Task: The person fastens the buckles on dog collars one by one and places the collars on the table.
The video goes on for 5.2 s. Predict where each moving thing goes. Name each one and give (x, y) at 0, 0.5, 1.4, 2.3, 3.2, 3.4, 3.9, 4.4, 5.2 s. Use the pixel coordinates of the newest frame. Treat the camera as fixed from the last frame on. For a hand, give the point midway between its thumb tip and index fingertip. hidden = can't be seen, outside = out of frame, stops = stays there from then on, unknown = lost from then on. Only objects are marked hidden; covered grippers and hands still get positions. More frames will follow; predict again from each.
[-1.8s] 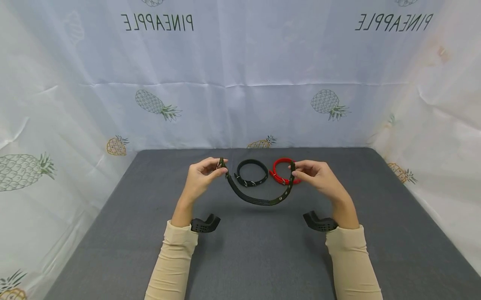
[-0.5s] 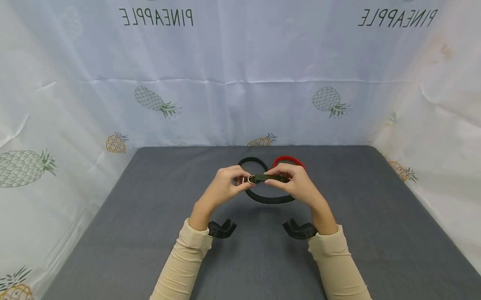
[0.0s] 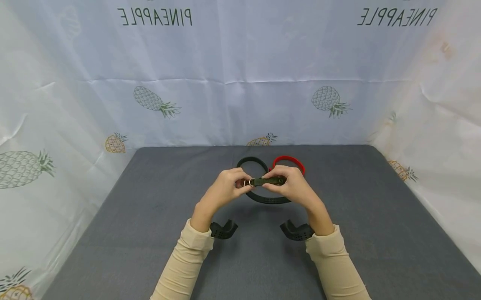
dark green dog collar: (266, 191) (265, 193) (268, 194) (264, 193) (264, 192) (265, 191) (263, 190) (260, 187) (261, 182)
left hand: (253, 187) (253, 191) (255, 187) (255, 178) (255, 175) (255, 175) (255, 175) (252, 173) (237, 160)
right hand: (263, 186) (260, 189) (261, 186) (261, 177) (256, 177) (257, 176) (257, 176) (258, 175) (263, 171)

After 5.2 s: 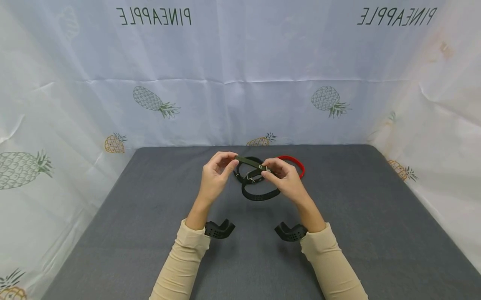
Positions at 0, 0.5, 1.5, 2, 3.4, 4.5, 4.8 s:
left hand: (237, 160) (238, 161) (257, 174) stops

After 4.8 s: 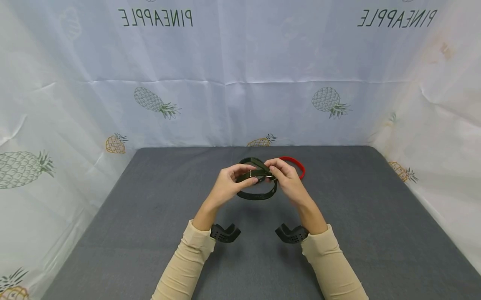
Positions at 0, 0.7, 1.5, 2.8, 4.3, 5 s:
left hand: (256, 176) (258, 180) (255, 180) (257, 181) (250, 173) (245, 167)
right hand: (266, 168) (263, 173) (261, 178) (260, 176) (264, 172) (265, 175)

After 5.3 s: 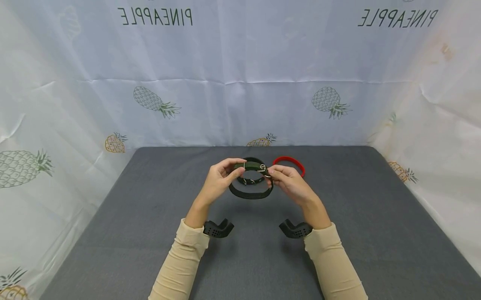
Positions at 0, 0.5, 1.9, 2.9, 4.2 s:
dark green dog collar: (251, 181) (259, 178) (303, 170) (320, 169) (324, 172)
right hand: (267, 175) (274, 173) (315, 172) (332, 175) (330, 184)

